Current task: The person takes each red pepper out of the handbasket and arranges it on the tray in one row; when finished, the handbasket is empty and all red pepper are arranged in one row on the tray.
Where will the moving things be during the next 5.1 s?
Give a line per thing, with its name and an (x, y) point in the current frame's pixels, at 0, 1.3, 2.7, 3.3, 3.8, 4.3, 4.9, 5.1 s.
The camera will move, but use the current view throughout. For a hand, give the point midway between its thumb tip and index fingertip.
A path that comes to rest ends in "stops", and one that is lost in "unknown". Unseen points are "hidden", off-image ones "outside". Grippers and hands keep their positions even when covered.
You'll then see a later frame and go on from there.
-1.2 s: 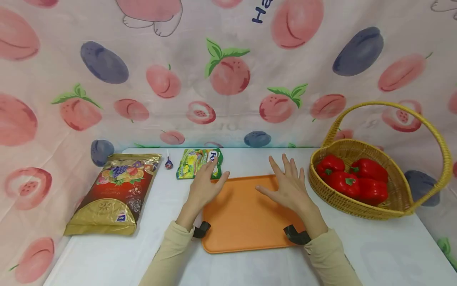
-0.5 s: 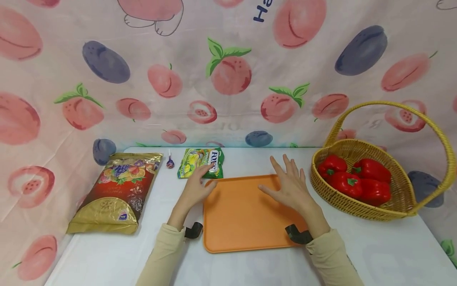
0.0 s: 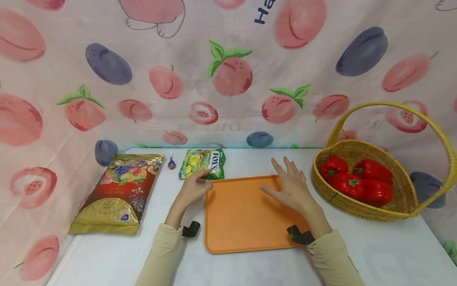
left hand: (214, 177) (213, 187) stops
right hand: (268, 173) (282, 165) (335, 158) (345, 163) (345, 173) (345, 183) (347, 181) (346, 177)

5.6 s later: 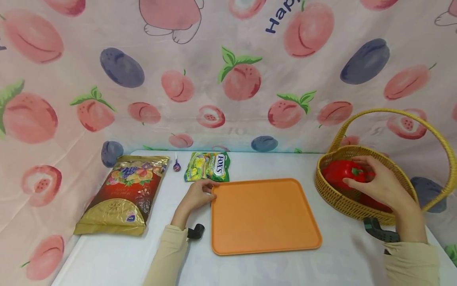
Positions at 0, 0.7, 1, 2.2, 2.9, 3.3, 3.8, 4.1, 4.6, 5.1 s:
red bell pepper: (347, 174) (333, 168) (321, 168) (266, 174) (238, 180) (233, 183) (230, 184) stops
right hand: (348, 170) (336, 164) (323, 164) (264, 170) (235, 177) (230, 179) (227, 180) (226, 179) (231, 172) (243, 167)

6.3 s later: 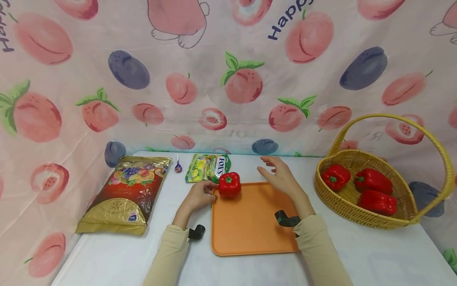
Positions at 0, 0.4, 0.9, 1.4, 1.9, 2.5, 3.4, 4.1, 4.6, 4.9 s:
right hand: (260, 163) (268, 162) (278, 161) (310, 160) (331, 163) (337, 167) (336, 171) (337, 170) (340, 175) (339, 174)

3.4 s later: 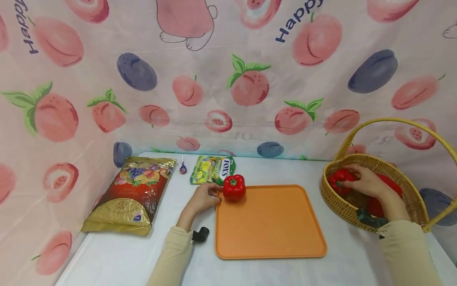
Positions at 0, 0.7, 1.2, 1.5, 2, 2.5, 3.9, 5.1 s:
red bell pepper: (343, 182) (344, 182) (345, 186) (345, 187) (347, 183) (346, 176) (321, 166) (267, 182)
right hand: (343, 175) (344, 175) (348, 179) (346, 179) (351, 174) (355, 169) (329, 160) (274, 178)

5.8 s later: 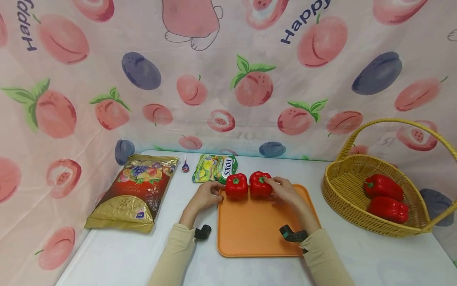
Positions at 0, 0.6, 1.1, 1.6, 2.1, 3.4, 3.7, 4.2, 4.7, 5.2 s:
right hand: (267, 180) (266, 180) (268, 179) (275, 176) (289, 171) unknown

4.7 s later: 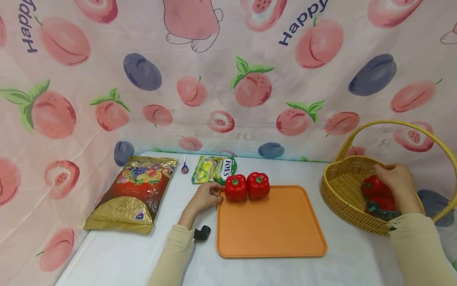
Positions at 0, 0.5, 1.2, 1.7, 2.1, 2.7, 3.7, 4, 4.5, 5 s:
red bell pepper: (376, 187) (373, 186) (367, 181) (362, 178) (357, 172) (347, 167) (302, 172) (295, 178) (289, 184) (286, 185)

